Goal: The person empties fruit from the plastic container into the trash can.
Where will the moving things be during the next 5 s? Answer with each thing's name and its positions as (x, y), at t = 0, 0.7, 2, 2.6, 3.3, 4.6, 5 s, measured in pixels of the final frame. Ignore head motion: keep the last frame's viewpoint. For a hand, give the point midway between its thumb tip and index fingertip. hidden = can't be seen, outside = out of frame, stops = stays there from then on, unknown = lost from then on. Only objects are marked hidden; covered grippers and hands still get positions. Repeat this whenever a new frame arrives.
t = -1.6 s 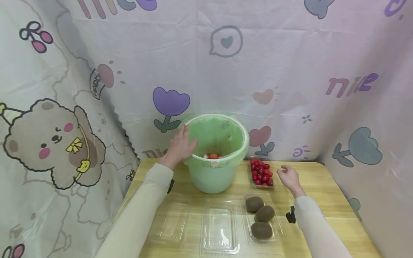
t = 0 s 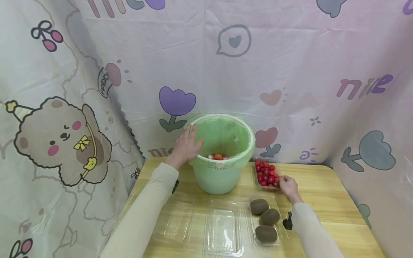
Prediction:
small clear plastic container: (267, 176) (270, 172) (278, 144) (272, 128) (256, 127) (245, 125) (242, 125)
bunch of red cherry tomatoes: (267, 175) (270, 172) (277, 144) (272, 128) (256, 126) (242, 125) (240, 125)
right hand: (278, 179) (281, 176) (293, 145) (288, 126) (270, 119) (254, 112) (251, 112)

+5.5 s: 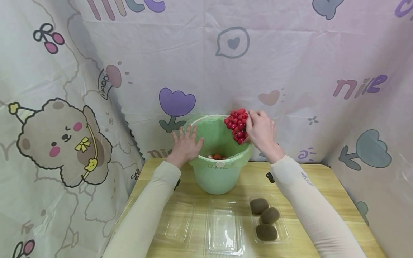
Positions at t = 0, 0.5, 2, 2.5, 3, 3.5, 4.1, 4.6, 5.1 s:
small clear plastic container: (240, 125) (237, 127) (233, 126) (234, 125) (235, 122) (241, 117) (253, 112) (268, 125) (279, 142)
bunch of red cherry tomatoes: (237, 125) (234, 129) (227, 131) (233, 133) (218, 155) stops
right hand: (245, 112) (241, 113) (235, 119) (239, 114) (239, 115) (248, 113) (267, 115) (284, 124) (296, 141)

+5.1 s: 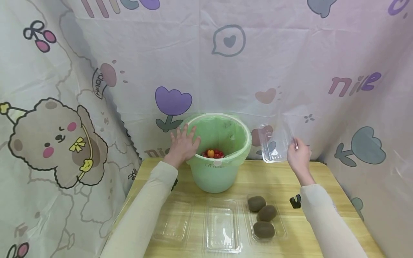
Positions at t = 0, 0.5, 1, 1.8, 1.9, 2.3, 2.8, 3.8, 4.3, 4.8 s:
small clear plastic container: (276, 140) (274, 159) (269, 170) (265, 175) stops
right hand: (292, 139) (287, 155) (283, 167) (279, 175) (279, 175) (279, 176) (280, 176) (286, 182) (279, 196) (274, 207)

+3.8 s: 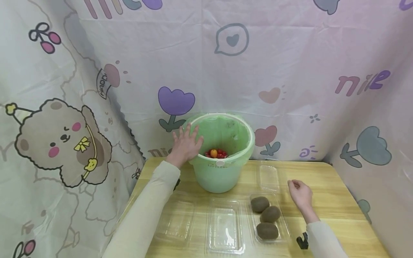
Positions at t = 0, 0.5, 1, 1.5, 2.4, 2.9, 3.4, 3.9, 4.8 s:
large clear plastic container: (269, 218) (269, 218) (269, 218) (268, 218) (267, 217) (268, 215) (271, 208) (274, 191) (279, 158)
three brown kiwis: (266, 216) (266, 216) (266, 217) (266, 217) (265, 216) (266, 213) (268, 206) (274, 189) (278, 158)
right hand: (290, 183) (283, 198) (278, 208) (277, 210) (277, 209) (278, 207) (282, 200) (289, 184) (294, 149)

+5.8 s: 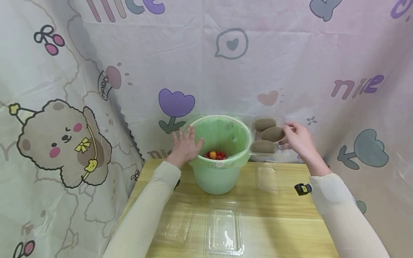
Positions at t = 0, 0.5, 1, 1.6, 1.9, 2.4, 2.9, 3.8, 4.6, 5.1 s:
large clear plastic container: (268, 137) (263, 131) (256, 127) (246, 127) (243, 127) (239, 127) (237, 127) (236, 127) stops
three brown kiwis: (267, 135) (263, 130) (253, 125) (244, 125) (241, 125) (238, 126) (235, 127) (222, 154) stops
right hand: (282, 123) (275, 117) (263, 111) (251, 107) (246, 108) (239, 109) (234, 111) (229, 112) stops

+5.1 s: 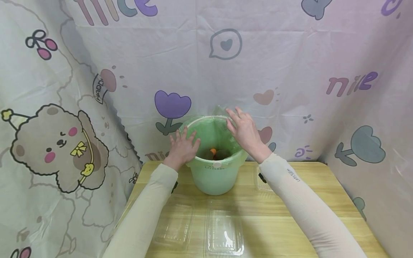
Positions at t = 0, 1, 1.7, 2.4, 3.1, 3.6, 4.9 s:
large clear plastic container: (230, 128) (232, 125) (240, 126) (251, 126) (262, 132) (266, 147) (270, 186)
right hand: (223, 114) (233, 110) (250, 109) (264, 111) (277, 122) (279, 137) (282, 179)

